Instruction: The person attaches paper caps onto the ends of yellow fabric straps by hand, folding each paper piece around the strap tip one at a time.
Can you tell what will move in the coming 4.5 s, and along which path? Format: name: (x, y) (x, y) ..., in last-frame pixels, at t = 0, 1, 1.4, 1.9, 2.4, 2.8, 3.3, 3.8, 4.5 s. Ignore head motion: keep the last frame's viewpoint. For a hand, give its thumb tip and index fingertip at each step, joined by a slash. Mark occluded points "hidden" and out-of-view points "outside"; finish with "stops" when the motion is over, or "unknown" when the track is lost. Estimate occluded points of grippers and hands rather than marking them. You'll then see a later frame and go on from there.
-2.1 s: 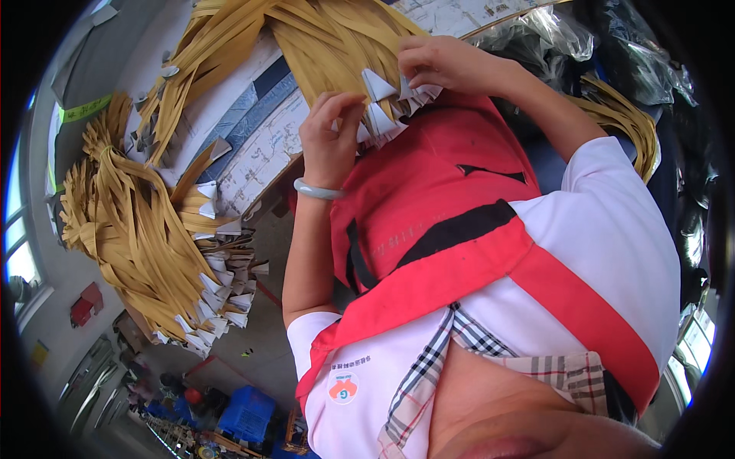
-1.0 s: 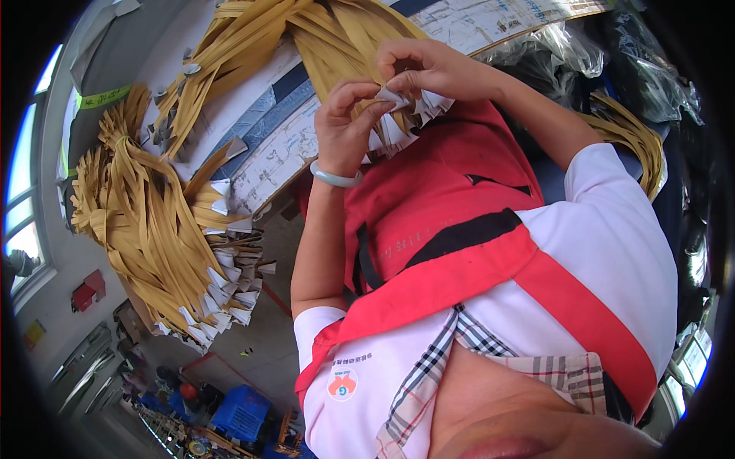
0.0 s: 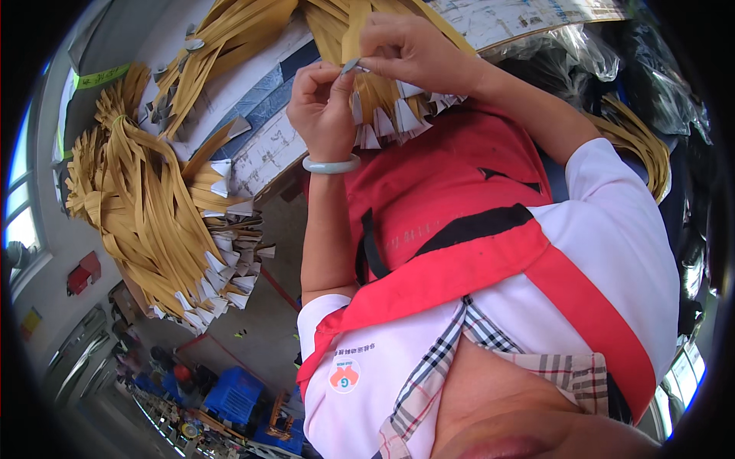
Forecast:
yellow strap with paper cap: (350, 67) (240, 62) hidden hidden hidden hidden hidden hidden hidden
yellow strap with paper cap: hidden (408, 79) (404, 79) (401, 75) (359, 55) (343, 60) (360, 34) (342, 37) (313, 49)
left hand: (348, 70)/(341, 77) (248, 86)/(239, 87) (389, 93)/(393, 63) (394, 88)/(392, 78) (362, 69)/(355, 62) (349, 68)/(349, 59) (363, 44)/(360, 39) (336, 47)/(327, 51) (294, 72)/(291, 75)
right hand: (363, 69)/(372, 66) (400, 23)/(410, 33) (415, 90)/(421, 82) (418, 75)/(417, 70) (373, 60)/(369, 52) (359, 57)/(352, 55) (378, 39)/(372, 36) (353, 36)/(355, 36) (373, 35)/(380, 43)

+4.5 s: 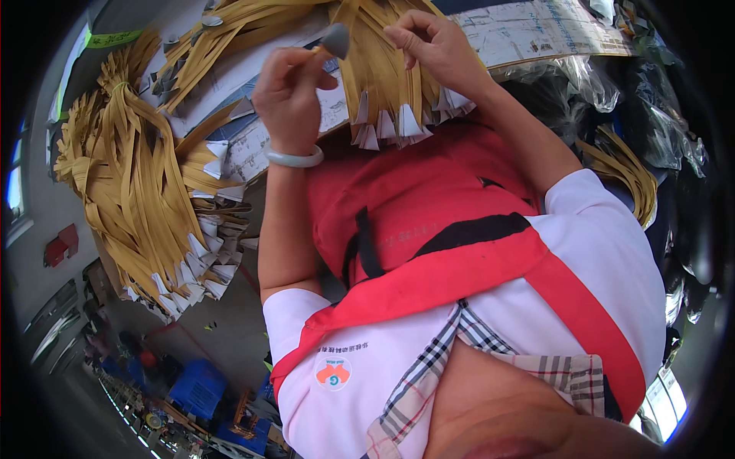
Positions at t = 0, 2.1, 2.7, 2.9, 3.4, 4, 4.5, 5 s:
yellow strap with paper cap: hidden (369, 96) (372, 103) (366, 93) (371, 87) (173, 103) hidden hidden
yellow strap with paper cap: hidden hidden hidden hidden hidden (456, 94) (449, 98) (421, 101)
left hand: (309, 61)/(305, 64) (356, 95)/(357, 95) (366, 113)/(363, 102) (371, 110)/(362, 99) (361, 106)/(357, 96) (169, 112)/(166, 107) (438, 102)/(448, 88) (407, 100)/(411, 91)
right hand: (391, 38)/(396, 47) (384, 108)/(376, 94) (385, 112)/(383, 106) (382, 103)/(382, 97) (379, 87)/(376, 86) (457, 78)/(460, 74) (459, 106)/(466, 103) (437, 101)/(430, 97)

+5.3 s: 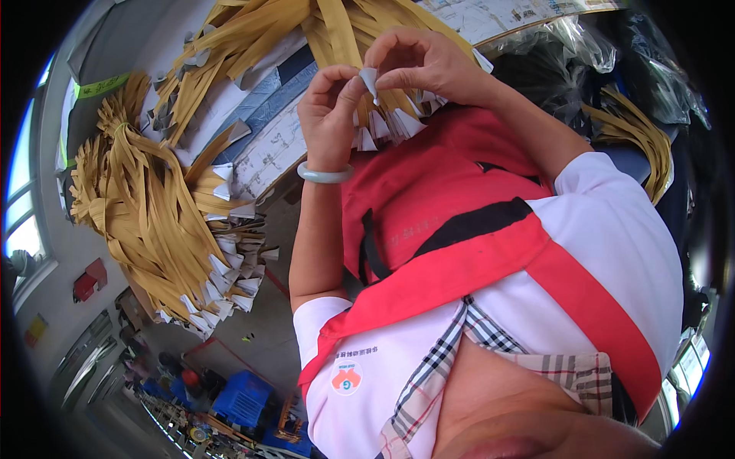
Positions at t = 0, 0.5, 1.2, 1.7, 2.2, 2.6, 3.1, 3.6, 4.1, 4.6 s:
yellow strap with paper cap: (367, 78) (367, 90) (356, 64) (356, 75) hidden hidden hidden hidden hidden hidden
yellow strap with paper cap: hidden hidden hidden hidden (426, 97) (401, 88) (371, 78) (372, 75) (315, 64) hidden
left hand: (363, 82)/(362, 75) (369, 101)/(366, 89) (347, 85)/(343, 82) (327, 85)/(319, 90) (341, 109)/(340, 100) (397, 99)/(392, 91) (366, 82)/(359, 81) (352, 84)/(348, 73) (287, 88)/(285, 91) (368, 100)/(368, 84)
right hand: (385, 87)/(375, 74) (382, 91)/(382, 86) (364, 65)/(365, 59) (370, 55)/(378, 62) (434, 102)/(428, 92) (413, 95)/(410, 86) (381, 86)/(383, 78) (376, 71)/(370, 67) (401, 47)/(406, 56) (458, 93)/(462, 83)

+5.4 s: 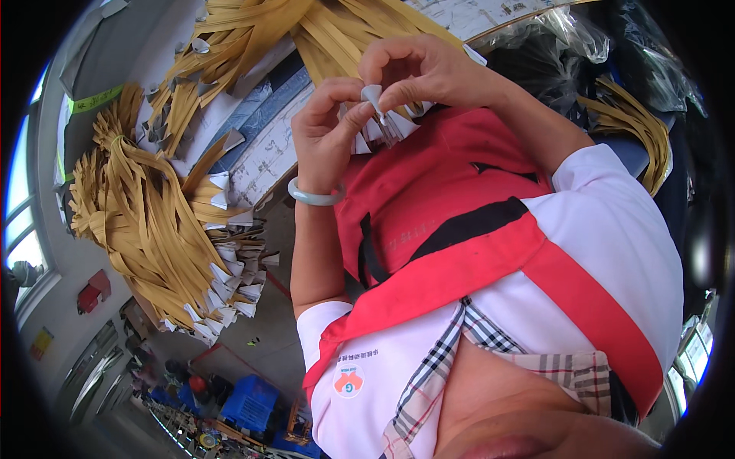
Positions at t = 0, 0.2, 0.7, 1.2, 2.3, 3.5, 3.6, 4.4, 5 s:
yellow strap with paper cap: (371, 94) (369, 105) (364, 95) (346, 84) hidden hidden hidden hidden hidden
yellow strap with paper cap: hidden hidden hidden hidden (441, 69) (377, 93) (366, 88) (345, 86) (370, 97)
left hand: (369, 107)/(365, 96) (377, 126)/(367, 111) (364, 112)/(358, 99) (342, 92)/(331, 82) (370, 109)/(370, 99) (378, 106)/(370, 98) (367, 97)/(362, 91) (336, 98)/(331, 94) (365, 114)/(357, 120)
right hand: (384, 104)/(372, 90) (382, 113)/(376, 97) (381, 114)/(380, 102) (359, 76)/(355, 73) (446, 71)/(445, 66) (384, 99)/(383, 90) (379, 103)/(378, 94) (352, 81)/(348, 80) (370, 86)/(380, 91)

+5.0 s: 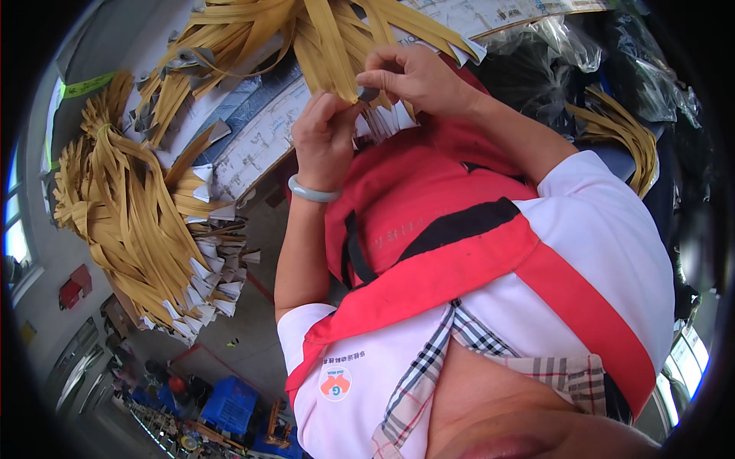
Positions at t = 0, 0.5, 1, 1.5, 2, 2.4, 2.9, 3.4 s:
yellow strap with paper cap: hidden (420, 104) (381, 104) (356, 113) (340, 91) (344, 92) hidden hidden
left hand: (355, 109)/(346, 114) (321, 112)/(321, 95) (381, 118)/(376, 110) (351, 116)/(348, 110) (337, 102)/(339, 102) (341, 108)/(338, 107) (100, 246)/(60, 236) outside
right hand: (362, 81)/(371, 87) (426, 111)/(429, 108) (397, 104)/(390, 99) (365, 125)/(368, 118) (352, 97)/(354, 94) (353, 84)/(350, 87) (377, 82)/(385, 86) (361, 118)/(371, 117)

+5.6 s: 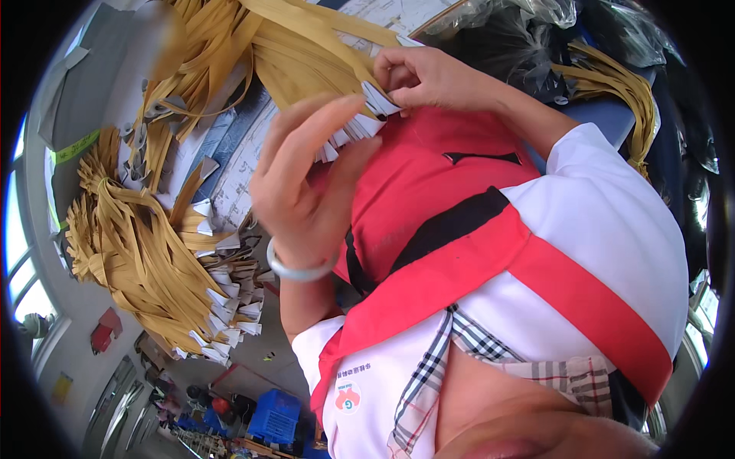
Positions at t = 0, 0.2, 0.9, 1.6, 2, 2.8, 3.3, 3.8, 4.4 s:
yellow strap with paper cap: (385, 96) (374, 109) (348, 133) (309, 131) (288, 112) (282, 102) (288, 108) (268, 121) (291, 133)
left hand: (373, 216)/(345, 141) (376, 130)/(381, 104) (348, 150)/(339, 139) (322, 143)/(309, 132) (294, 130)/(282, 123) (287, 132)/(275, 124) (290, 127)/(280, 135) (276, 134)/(268, 142) (289, 153)/(285, 155)
right hand: (402, 92)/(389, 80) (381, 110)/(374, 98) (353, 134)/(337, 128) (326, 135)/(328, 129) (289, 114)/(294, 115) (294, 98)/(293, 94) (304, 63)/(307, 65) (279, 128)/(292, 136) (300, 127)/(297, 123)

